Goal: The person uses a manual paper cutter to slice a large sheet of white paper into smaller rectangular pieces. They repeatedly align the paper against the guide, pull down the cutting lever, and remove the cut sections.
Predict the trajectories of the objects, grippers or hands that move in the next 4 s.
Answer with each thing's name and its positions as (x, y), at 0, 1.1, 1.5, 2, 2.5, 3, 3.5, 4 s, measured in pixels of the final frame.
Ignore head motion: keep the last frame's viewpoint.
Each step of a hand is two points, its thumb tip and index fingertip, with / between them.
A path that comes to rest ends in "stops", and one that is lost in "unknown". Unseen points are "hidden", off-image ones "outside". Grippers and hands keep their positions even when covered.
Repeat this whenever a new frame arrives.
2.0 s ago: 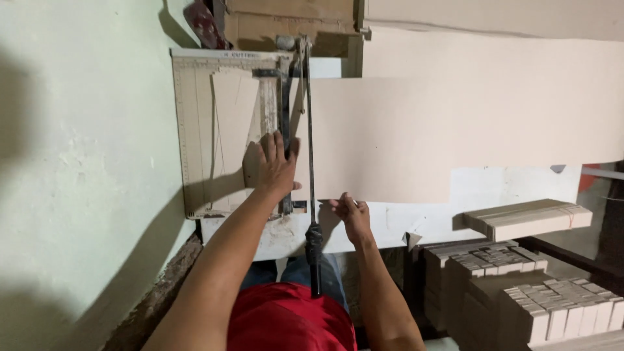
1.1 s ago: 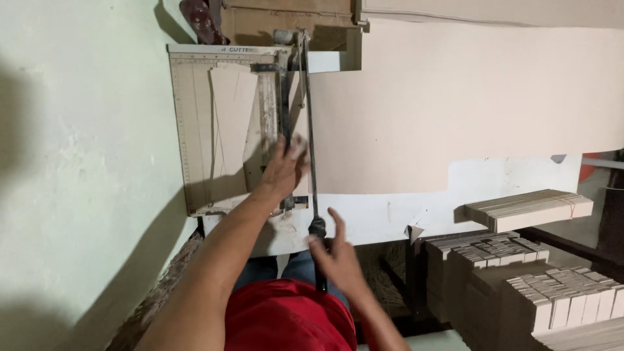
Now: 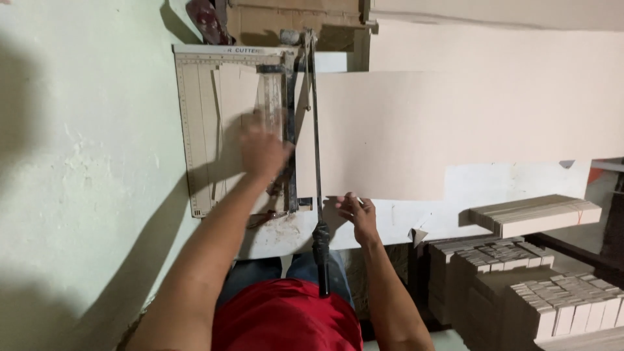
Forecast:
paper cutter lever with black handle: (318, 180) (313, 155) (319, 179) (319, 179) (319, 179) (317, 163) (320, 179) (318, 183)
shorter off-white paper sheet: (371, 135) (380, 134) (380, 134) (380, 158) (367, 134) (372, 135) (372, 135) (378, 135)
off-white paper strip: hidden (304, 132) (301, 137) (243, 128) (234, 122) (234, 122) (234, 122) hidden
off-white paper strip: hidden hidden hidden hidden hidden hidden (306, 133) (234, 118)
left hand: (286, 152)/(275, 110) (297, 177)/(298, 131) (309, 193)/(306, 188) (263, 139)/(232, 99) (275, 138)/(260, 101) (300, 183)/(300, 134) (295, 175)/(302, 156) (231, 184)/(229, 186)
right hand: (350, 192)/(346, 196) (307, 236)/(318, 212) (339, 219)/(345, 211) (368, 207)/(368, 219) (348, 188)/(338, 195) (296, 253)/(324, 216) (306, 253)/(335, 216) (375, 186)/(373, 191)

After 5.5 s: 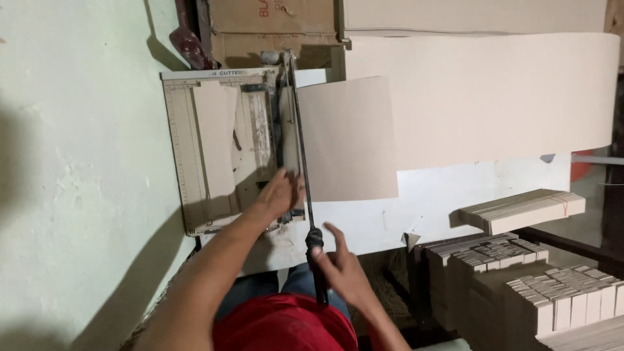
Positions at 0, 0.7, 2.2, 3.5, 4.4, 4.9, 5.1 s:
shorter off-white paper sheet: (349, 139) (347, 139) (328, 144) (328, 144) (328, 144) (316, 149) (313, 144)
off-white paper strip: (291, 142) (228, 145) (228, 145) hidden hidden hidden hidden
off-white paper strip: hidden hidden (290, 146) (219, 139) (219, 139) hidden hidden
off-white paper strip: hidden hidden hidden hidden (272, 152) (226, 153) (226, 153)
left hand: (279, 175)/(284, 175) (246, 197)/(254, 191) (288, 193)/(295, 182) (287, 193)/(282, 157) (282, 211)/(275, 216) (275, 192)/(280, 167) (290, 191)/(285, 149)
right hand: (316, 249)/(326, 230) (355, 193)/(353, 199) (316, 234)/(323, 226) (317, 217)/(320, 222) (336, 210)/(346, 209) (328, 201)/(326, 210) (323, 194)/(318, 207)

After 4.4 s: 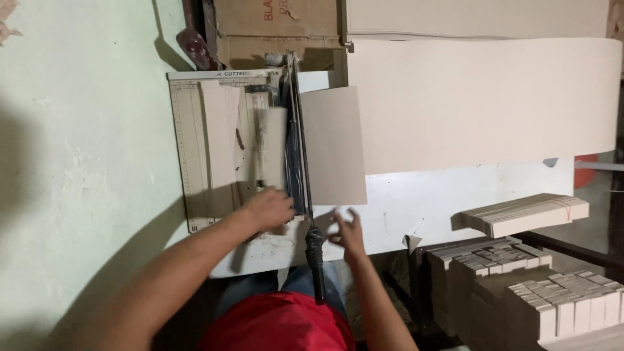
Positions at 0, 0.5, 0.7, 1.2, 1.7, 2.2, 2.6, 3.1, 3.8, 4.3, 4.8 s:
paper cutter lever with black handle: (307, 189) (307, 189) (307, 189) (302, 168) (303, 168) (308, 186) (308, 186) (308, 186) (308, 186) (305, 170) (309, 184)
shorter off-white paper sheet: (333, 146) (318, 149) (315, 144) (320, 144) (320, 144) (320, 144) (331, 150) (309, 146) (309, 147) (315, 148) (315, 148)
off-white paper strip: (275, 152) (230, 151) (230, 151) (230, 151) (230, 151) hidden hidden hidden hidden hidden hidden
off-white paper strip: hidden hidden hidden hidden (292, 146) (241, 151) (231, 150) (226, 134) (223, 144) stops
left hand: (284, 210)/(277, 215) (277, 191)/(282, 167) (291, 191)/(287, 149) (282, 189)/(287, 146) (290, 190)/(289, 149) (264, 215)/(261, 216) (252, 171)/(234, 141) (233, 149)/(209, 133) (298, 189)/(290, 148) (293, 196)/(289, 152) (295, 174)/(296, 180)
right hand: (337, 210)/(347, 210) (330, 201)/(327, 210) (325, 194)/(319, 207) (300, 247)/(312, 222) (301, 247)/(313, 223) (331, 195)/(357, 183) (351, 191)/(354, 185) (330, 187)/(331, 182) (332, 186)/(334, 183) (298, 253)/(314, 225) (312, 237)/(323, 212)

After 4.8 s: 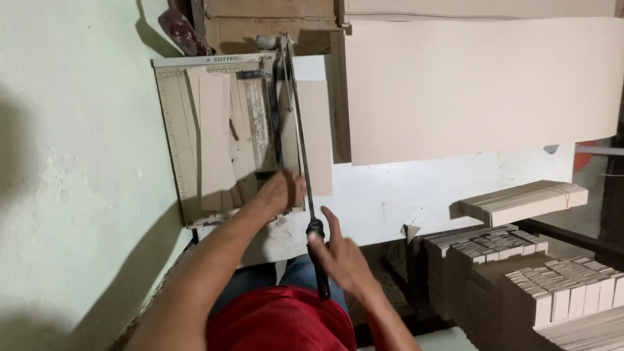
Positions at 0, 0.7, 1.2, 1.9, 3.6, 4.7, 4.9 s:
shorter off-white paper sheet: (315, 138) (318, 137) (337, 120) (298, 134) (308, 139) (295, 145) (292, 137)
off-white paper strip: (291, 139) (215, 135) (216, 127) (214, 132) (214, 132) hidden hidden
off-white paper strip: hidden hidden hidden hidden (291, 141) (220, 132) (222, 132)
left hand: (292, 167)/(294, 172) (234, 185)/(237, 176) (239, 160)/(210, 126) (292, 177)/(285, 132) (291, 192)/(289, 189) (222, 197)/(226, 198) (225, 193)/(231, 189)
right hand: (311, 234)/(322, 207) (311, 175)/(343, 156) (342, 156)/(346, 152) (313, 158)/(312, 165) (323, 183)/(326, 186) (303, 179)/(306, 165) (304, 172)/(303, 173)

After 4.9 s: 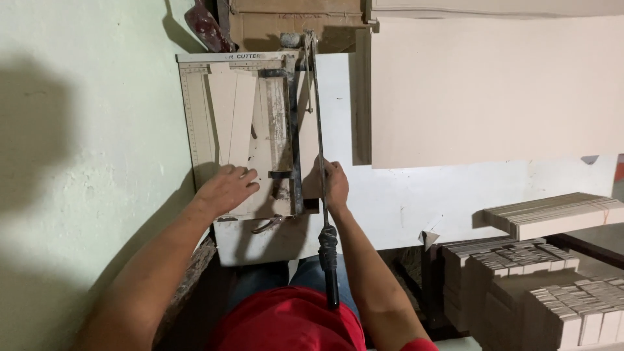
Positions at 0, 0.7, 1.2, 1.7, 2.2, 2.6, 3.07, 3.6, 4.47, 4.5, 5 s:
paper cutter lever with black handle: (323, 183) (323, 183) (316, 149) (324, 184) (322, 186) (322, 179) (322, 179) (322, 179) (322, 179) (322, 179) (318, 148)
shorter off-white paper sheet: (310, 137) (307, 135) (307, 135) (311, 134) (240, 128) (241, 131) (241, 125) (241, 125) hidden hidden hidden
long off-white paper sheet: (501, 90) (501, 90) (501, 90) (501, 90) (501, 90) (501, 90) (501, 90) (496, 135) (463, 128) stops
left hand: (241, 191)/(247, 187) (301, 177)/(295, 140) (300, 178)/(301, 132) (315, 178)/(317, 162) (245, 192)/(242, 195) (255, 122)/(211, 89) (257, 130)/(226, 96) (283, 178)/(274, 151) (302, 181)/(302, 135) stops
right hand: (320, 172)/(320, 173) (329, 183)/(328, 173) (316, 241)/(327, 216) (318, 263)/(335, 228) (323, 256)/(331, 229) (391, 211)/(401, 204) (435, 156)/(432, 164) (381, 206)/(388, 211) (344, 197)/(343, 208) (341, 201)/(342, 206) (315, 239)/(326, 215)

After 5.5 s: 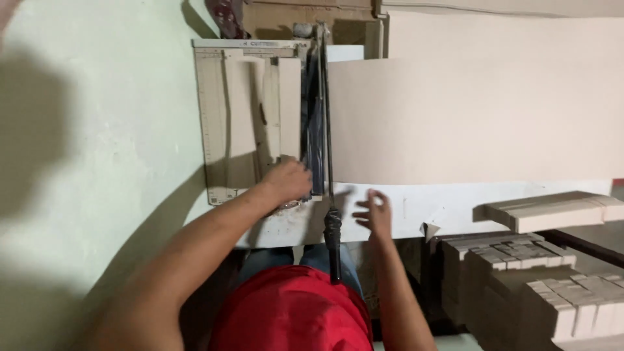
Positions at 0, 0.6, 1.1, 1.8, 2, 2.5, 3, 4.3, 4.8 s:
long off-white paper sheet: (476, 119) (471, 124) (474, 120) (474, 120) (474, 120) (478, 134) (462, 123) (476, 141) (456, 120)
off-white paper strip: (290, 115) (246, 111) (246, 111) (246, 111) (246, 111) hidden hidden hidden hidden
off-white paper strip: hidden hidden hidden (315, 121) (305, 126) (244, 113) (246, 111) hidden hidden
left hand: (298, 182)/(292, 189) (286, 165)/(294, 142) (308, 170)/(309, 124) (295, 153)/(308, 140) (299, 166)/(296, 165) (261, 168)/(269, 157) (308, 169)/(309, 127) (259, 170)/(270, 166) (310, 172)/(309, 130)
right hand: (370, 188)/(374, 192) (364, 182)/(358, 192) (348, 188)/(348, 195) (319, 232)/(341, 205) (368, 195)/(361, 196) (389, 190)/(387, 195) (360, 187)/(358, 197) (394, 187)/(389, 194) (354, 184)/(352, 196)

